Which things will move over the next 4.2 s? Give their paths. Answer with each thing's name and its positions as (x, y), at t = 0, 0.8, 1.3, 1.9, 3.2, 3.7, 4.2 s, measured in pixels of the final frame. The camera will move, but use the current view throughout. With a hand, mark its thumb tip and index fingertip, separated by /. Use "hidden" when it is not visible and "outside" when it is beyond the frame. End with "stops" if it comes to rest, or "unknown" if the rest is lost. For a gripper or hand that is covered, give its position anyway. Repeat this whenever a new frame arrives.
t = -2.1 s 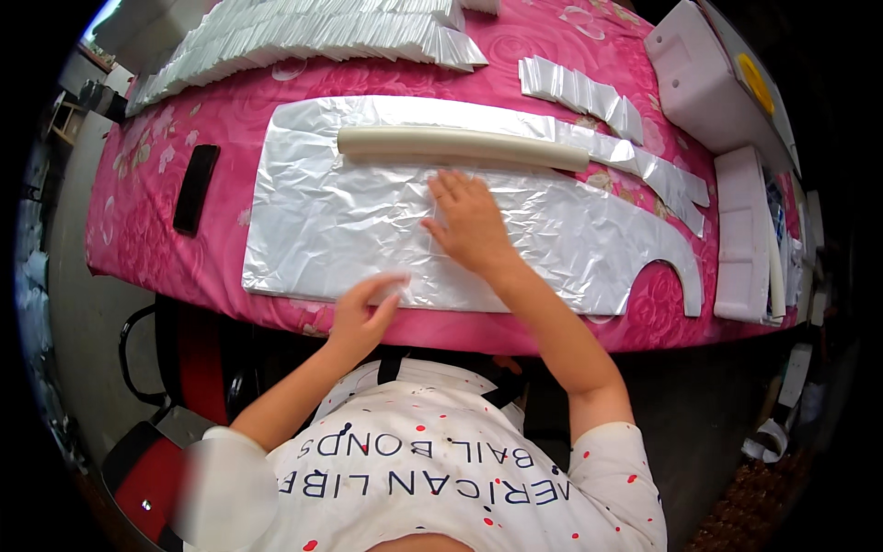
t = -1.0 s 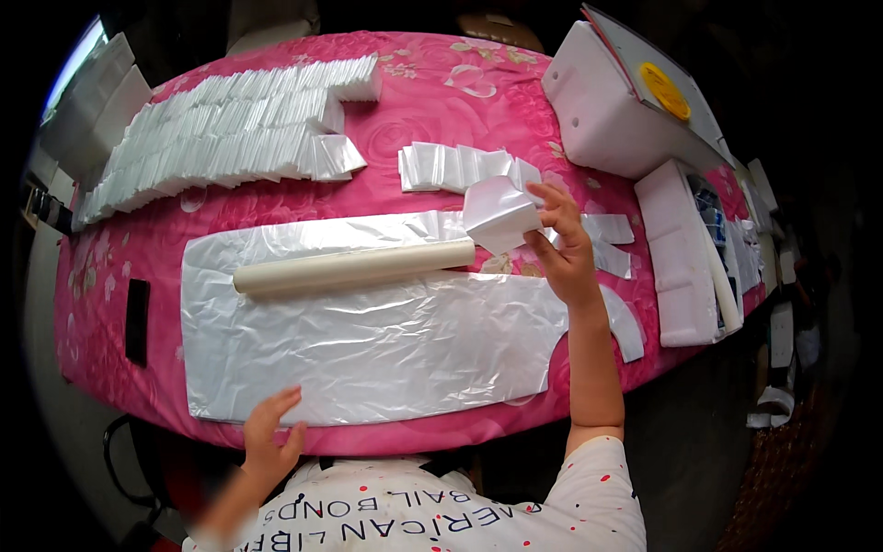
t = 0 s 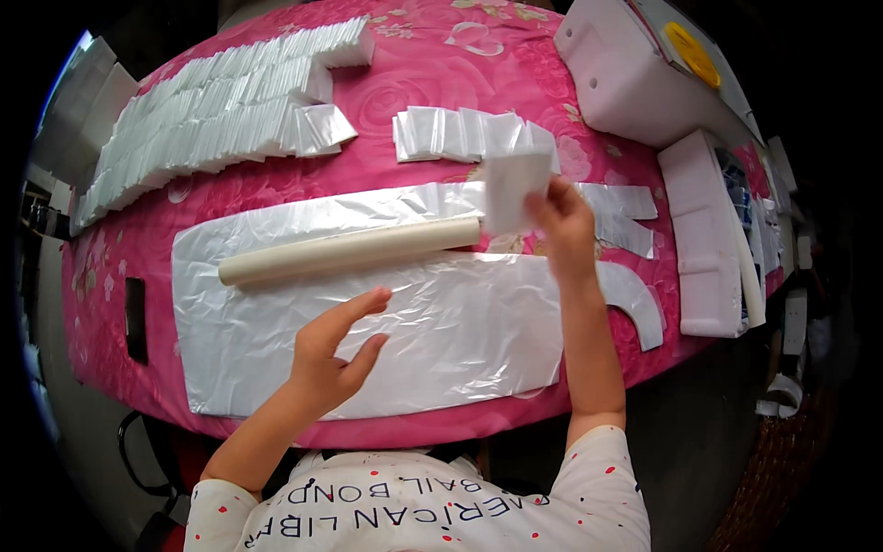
long cream plastic tube: (350, 250) (341, 257) (385, 322) (415, 332) (435, 327) (423, 332) (428, 335)
small folded white plastic bag: (517, 190) (546, 149) stops
thin white plastic vest bag: (379, 310) (379, 310) (379, 310) (382, 329) (354, 305) (363, 293) (348, 300)
left hand: (382, 337)/(384, 292) (373, 367)/(365, 318) (417, 392)/(407, 335) (448, 399)/(452, 352) (411, 341)/(406, 295) stops
right hand: (523, 201)/(525, 186) (425, 281)/(422, 243) (521, 323)/(524, 288) (606, 306)/(611, 303) (430, 436)/(455, 429) (422, 214)/(418, 238) (630, 158)/(613, 133)

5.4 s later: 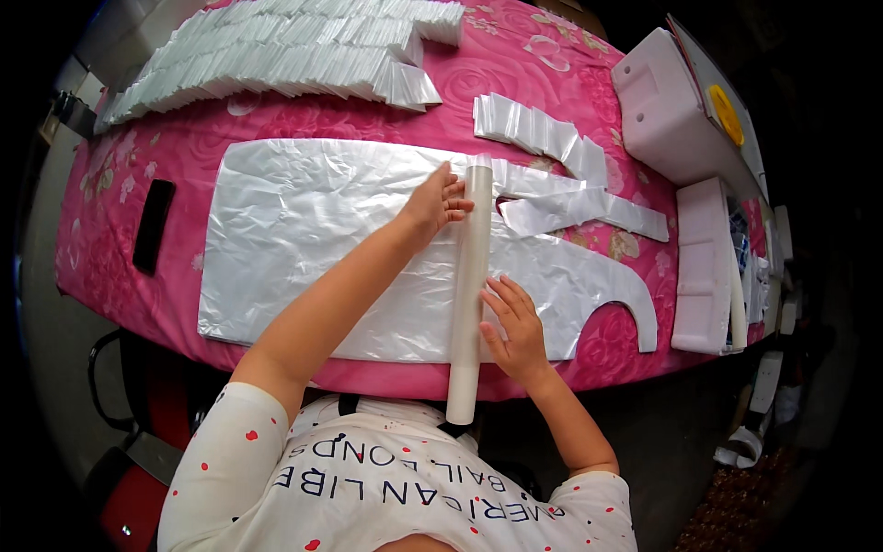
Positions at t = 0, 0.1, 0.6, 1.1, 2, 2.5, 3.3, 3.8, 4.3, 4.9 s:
long cream plastic tube: (470, 293) (470, 295) (357, 275) (256, 270) (320, 264) (345, 266) (337, 336) (331, 350) (373, 348) (381, 296)
thin white plastic vest bag: (393, 269) (393, 271) (335, 249) (262, 225) (323, 229) (354, 232) (354, 307) (415, 260) (420, 263) (400, 246)
left hand: (444, 164)/(457, 177) (434, 158)/(455, 178) (218, 226)/(255, 211) (243, 358)/(208, 326) (287, 370)/(319, 354) (321, 381)/(341, 345) (304, 387)/(319, 401) (294, 415)/(300, 407) (317, 367)/(315, 332) (378, 392)/(381, 329)
right hand: (479, 325)/(483, 291) (482, 326)/(485, 288) (289, 391)/(264, 344) (230, 286)/(218, 249) (284, 240)/(304, 208) (319, 255)/(334, 210) (408, 216)/(408, 219) (489, 180)/(489, 187) (481, 178)/(480, 181) (443, 173)/(449, 166)

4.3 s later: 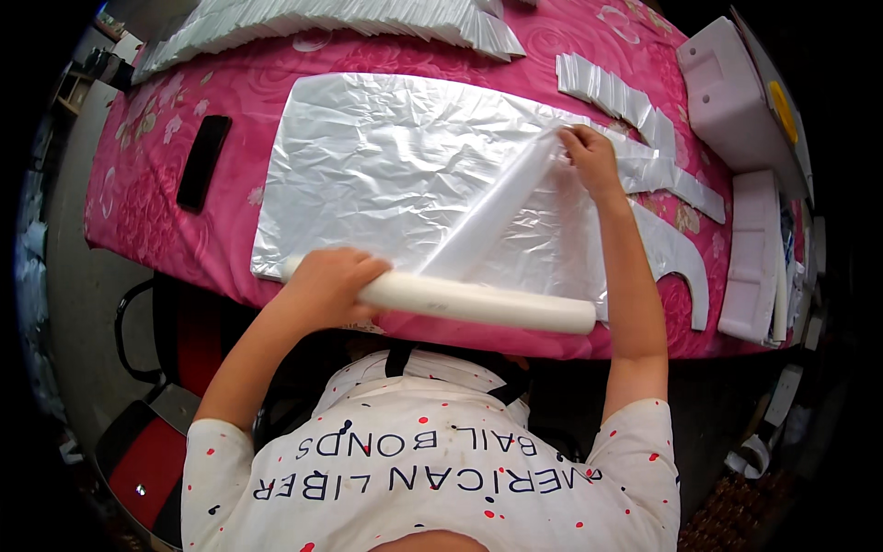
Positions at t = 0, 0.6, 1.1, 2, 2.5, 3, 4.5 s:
long cream plastic tube: (441, 297) (455, 241) (514, 214) (489, 145) stops
thin white plastic vest bag: (494, 211) (480, 191) (461, 219) (455, 230) (455, 237) (453, 259) (461, 234)
left hand: (383, 312)/(384, 274) (444, 343)/(453, 276) (452, 351)/(458, 287) (435, 331)/(462, 305) (412, 338)/(438, 314) (422, 296)/(449, 257) (437, 282)/(461, 257)
right hand: (560, 133)/(557, 136) (524, 123)/(528, 118) (537, 245)/(537, 205) (511, 169)/(505, 135) (481, 284)/(450, 256) (475, 276)/(463, 256) (484, 259)/(466, 243)

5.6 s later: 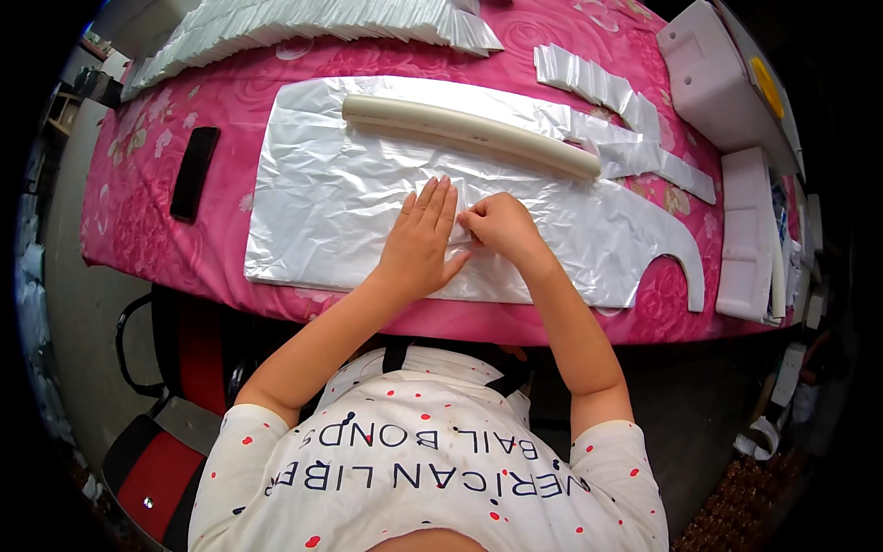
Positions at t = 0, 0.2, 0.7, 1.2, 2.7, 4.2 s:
thin white plastic vest bag: (457, 218) (458, 210) (434, 197) hidden hidden hidden
bunch of folded white plastic bags: (597, 84) (597, 84) (597, 84) (597, 84) (584, 84) (503, 248)
right hand: (463, 218)/(468, 231) (459, 230)/(473, 234) (424, 217)/(430, 180) (324, 349)/(311, 297) (599, 98)/(605, 107) (479, 272)/(517, 206)

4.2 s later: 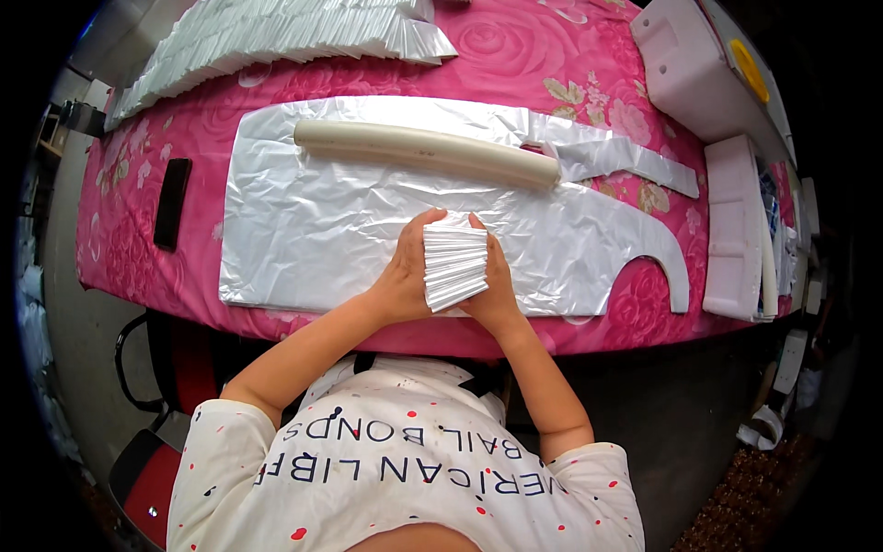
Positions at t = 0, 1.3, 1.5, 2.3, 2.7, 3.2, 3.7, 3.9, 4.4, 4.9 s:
bunch of folded white plastic bags: (454, 264) (431, 257) (434, 264) (483, 19) (444, 4) stops
left hand: (465, 300)/(437, 216) (426, 309)/(392, 209) (419, 297)/(407, 220) (472, 49)/(456, 15) (452, 29)/(417, 9) (436, 36)/(426, 6) (411, 87)/(423, 59) (408, 72)/(424, 53) (407, 59)/(427, 43) (407, 69)/(419, 50)
right hand: (440, 285)/(473, 218) (436, 289)/(462, 210) (442, 291)/(459, 220) (494, 41)/(493, 11) (462, 24)/(475, 11) (445, 40)/(460, 11) (452, 74)/(453, 43) (443, 82)/(447, 46) (426, 87)/(428, 52) (420, 83)/(424, 53)

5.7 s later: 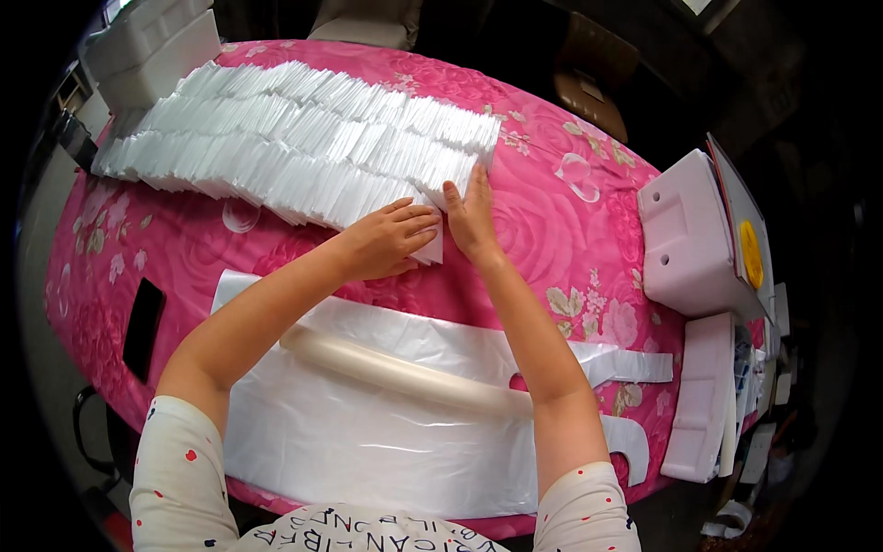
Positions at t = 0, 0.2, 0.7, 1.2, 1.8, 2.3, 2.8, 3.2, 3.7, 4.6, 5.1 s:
long cream plastic tube: (408, 378) (408, 378) (408, 378) (426, 397) (418, 443) (419, 457) (616, 439) (476, 467) (439, 469) (451, 480) (456, 481)
thin white plastic vest bag: (393, 421) (393, 421) (393, 421) (393, 421) (393, 421) (393, 421) (393, 421) (393, 421) (393, 421) (421, 418) (428, 467)
left hand: (410, 264)/(435, 235) (410, 264)/(436, 231) (378, 274)/(400, 231) (342, 468)/(334, 435) (354, 488)/(349, 456) (363, 499)/(357, 464) (355, 492)/(351, 461) (418, 492)/(422, 460) (447, 498)/(451, 456) (462, 507)/(469, 469) (442, 489)/(446, 469)
right hand: (444, 183)/(479, 164) (467, 183)/(495, 172) (495, 215)/(499, 207) (467, 449)/(483, 413) (412, 484)/(446, 452) (411, 500)/(444, 452) (595, 452)/(632, 421) (472, 502)/(504, 458) (489, 460)/(502, 430) (631, 437)/(637, 435) (439, 536)/(448, 525)

